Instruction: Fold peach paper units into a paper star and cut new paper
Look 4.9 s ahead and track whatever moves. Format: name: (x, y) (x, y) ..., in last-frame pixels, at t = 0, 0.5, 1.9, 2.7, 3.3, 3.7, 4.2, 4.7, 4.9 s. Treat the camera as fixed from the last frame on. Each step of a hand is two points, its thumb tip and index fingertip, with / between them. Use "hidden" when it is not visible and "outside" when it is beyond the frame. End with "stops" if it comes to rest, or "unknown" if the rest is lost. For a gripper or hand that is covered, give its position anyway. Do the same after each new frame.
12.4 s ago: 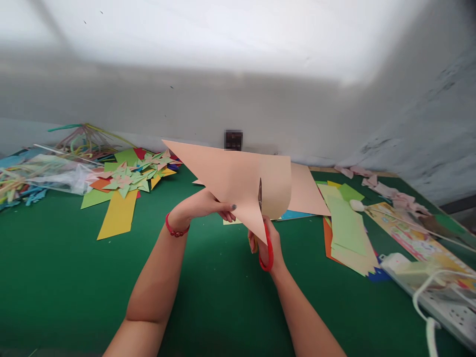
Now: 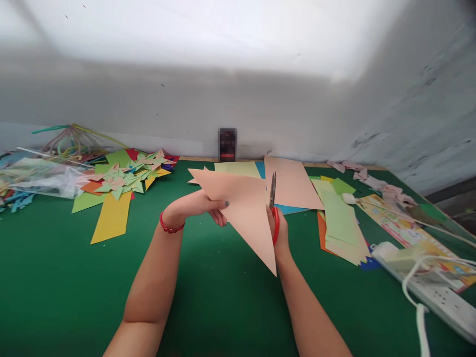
peach paper sheet: (244, 204) (248, 210) (234, 186) (223, 204) (244, 203) (238, 199) stops
left hand: (233, 206)/(229, 217) (235, 209)/(232, 220) (228, 190)/(229, 197) (221, 213)/(224, 212) (212, 208)/(219, 209) (206, 206)/(211, 203) (206, 206)/(209, 204) (196, 203)/(205, 202) (189, 203)/(207, 202)
right hand: (267, 208)/(264, 213) (271, 212)/(275, 205) (266, 206)/(261, 204) (243, 216)/(243, 225) (246, 214)/(249, 234) (260, 206)/(257, 222) (270, 203)/(269, 215) (281, 202)/(272, 212) (285, 202)/(275, 213)

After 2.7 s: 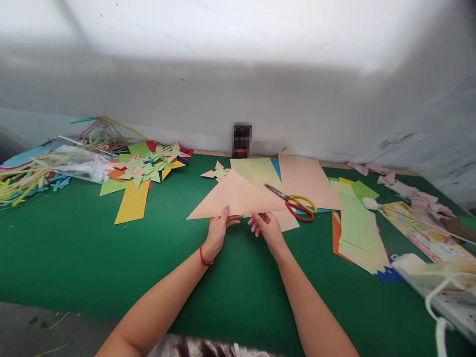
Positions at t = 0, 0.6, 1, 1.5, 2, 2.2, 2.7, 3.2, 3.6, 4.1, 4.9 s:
peach paper sheet: (234, 197) (255, 198) (249, 193) (248, 192) (249, 190) (249, 190) (256, 197) (259, 206) (244, 204) (241, 209) (246, 198)
left hand: (231, 205)/(234, 205) (223, 200)/(229, 202) (217, 198)/(223, 195) (217, 198)/(220, 196) (208, 195)/(216, 194) (201, 194)/(219, 194) (231, 211)/(233, 212) (245, 227)/(246, 229) (236, 212)/(233, 219) (239, 217)/(234, 223) (249, 230)/(238, 231)
right hand: (253, 211)/(253, 219) (257, 209)/(258, 228) (271, 203)/(267, 218) (282, 200)/(279, 212) (293, 199)/(283, 209) (297, 200)/(286, 210) (301, 197)/(297, 214) (270, 208)/(276, 219) (270, 205)/(271, 205) (250, 217)/(245, 212) (249, 220)/(247, 202)

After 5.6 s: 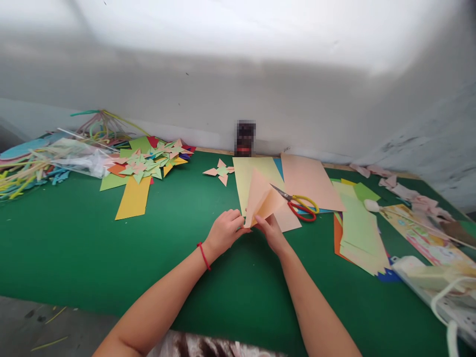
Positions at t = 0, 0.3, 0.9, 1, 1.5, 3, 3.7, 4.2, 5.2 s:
peach paper sheet: (260, 199) (259, 201) (260, 189) (261, 190) (265, 196) (256, 217) (245, 217) stops
left hand: (252, 228)/(241, 230) (248, 222)/(240, 228) (226, 202)/(229, 207) (226, 202)/(226, 201) (232, 216)/(254, 210) (224, 225)/(235, 227) (219, 218)/(212, 229) (215, 219)/(212, 201) (238, 230)/(237, 214)
right hand: (255, 215)/(254, 203) (263, 213)/(262, 204) (279, 205)/(280, 199) stops

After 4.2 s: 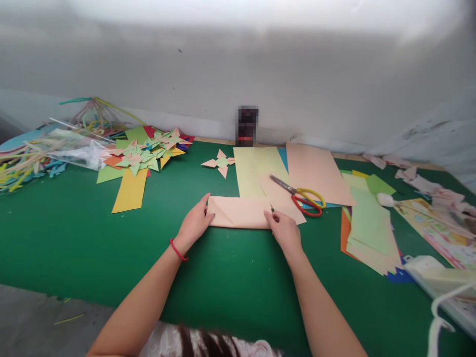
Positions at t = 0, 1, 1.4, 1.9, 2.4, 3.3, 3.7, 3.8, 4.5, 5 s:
peach paper sheet: (239, 212) (241, 213) (240, 219) (257, 216) (251, 199) (257, 232) (257, 238) (257, 238) (256, 234) (258, 232)
left hand: (212, 213)/(210, 194) (237, 224)/(236, 208) (237, 228)/(240, 210) (233, 195)/(234, 179) (236, 164)/(235, 173) (245, 192)/(248, 200) stops
right hand: (267, 212)/(269, 224) (253, 202)/(255, 193) (237, 201)/(241, 201) (256, 195)/(256, 199) (266, 180)/(261, 179) (262, 187)/(260, 188) stops

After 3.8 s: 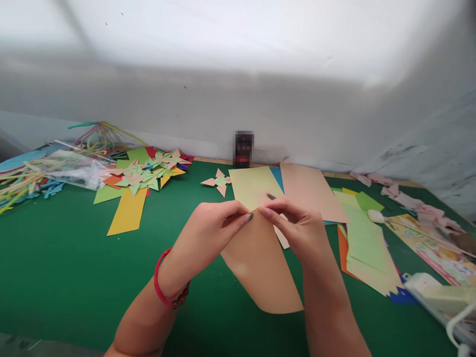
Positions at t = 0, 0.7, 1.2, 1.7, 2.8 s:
peach paper sheet: (262, 261) (261, 256) (262, 254) (267, 246) (261, 250)
left hand: (249, 216)/(249, 224) (248, 215)/(249, 223) (246, 213)/(248, 223) (243, 203)/(239, 210) (241, 186)/(237, 201)
right hand: (263, 209)/(261, 213) (262, 209)/(260, 212) (263, 207)/(260, 212) (278, 194)/(276, 198) (287, 189)/(284, 192)

